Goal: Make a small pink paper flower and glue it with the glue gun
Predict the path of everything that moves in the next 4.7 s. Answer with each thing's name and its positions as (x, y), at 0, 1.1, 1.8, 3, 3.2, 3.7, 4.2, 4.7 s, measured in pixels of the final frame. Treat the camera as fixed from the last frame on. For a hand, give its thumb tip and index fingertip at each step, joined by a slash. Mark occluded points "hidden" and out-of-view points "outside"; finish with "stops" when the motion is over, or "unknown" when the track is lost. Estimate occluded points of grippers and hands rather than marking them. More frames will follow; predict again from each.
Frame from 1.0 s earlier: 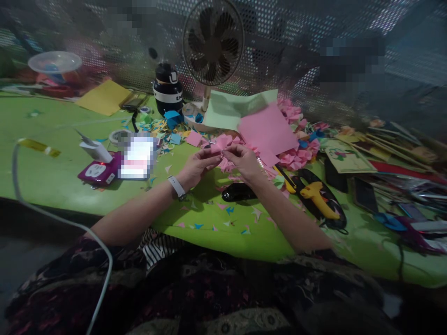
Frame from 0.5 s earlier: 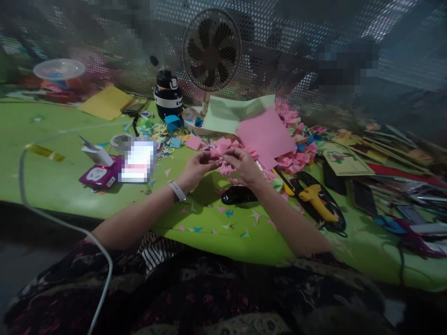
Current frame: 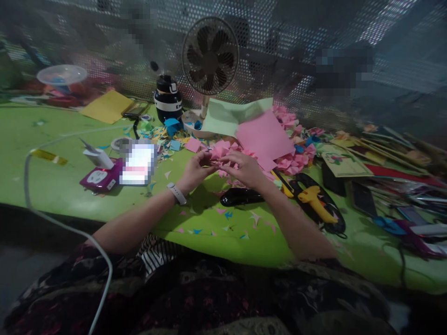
small pink paper flower: (217, 162) (222, 157) (223, 158) (223, 157) (223, 156) (225, 157) (226, 153) (224, 146)
left hand: (222, 168)/(214, 158) (224, 165)/(223, 164) (224, 165)/(222, 164) (223, 166)/(223, 165) (222, 165)/(222, 165) (224, 168)/(225, 166) (220, 163)/(221, 162) (214, 157)/(219, 153)
right hand: (220, 167)/(217, 163) (229, 153)/(227, 155) (231, 155)/(230, 158) (228, 156)/(228, 156) (230, 155)/(230, 155) (232, 156)/(232, 148) (239, 151)/(236, 149) (235, 156)/(229, 153)

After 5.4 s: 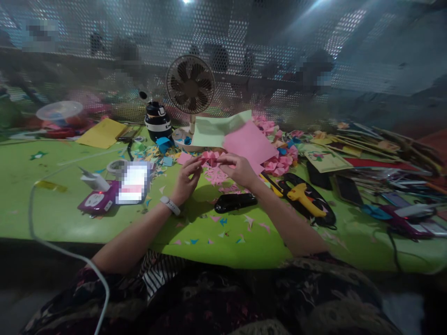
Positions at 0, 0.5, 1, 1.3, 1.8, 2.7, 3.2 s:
small pink paper flower: (210, 158) (268, 123) hidden hidden hidden hidden hidden
right hand: (220, 166)/(213, 164) (266, 134)/(273, 123) (268, 143)/(265, 143) (261, 148)/(263, 139) (226, 168)/(229, 163) (270, 135)/(266, 132) (267, 136)/(266, 133)

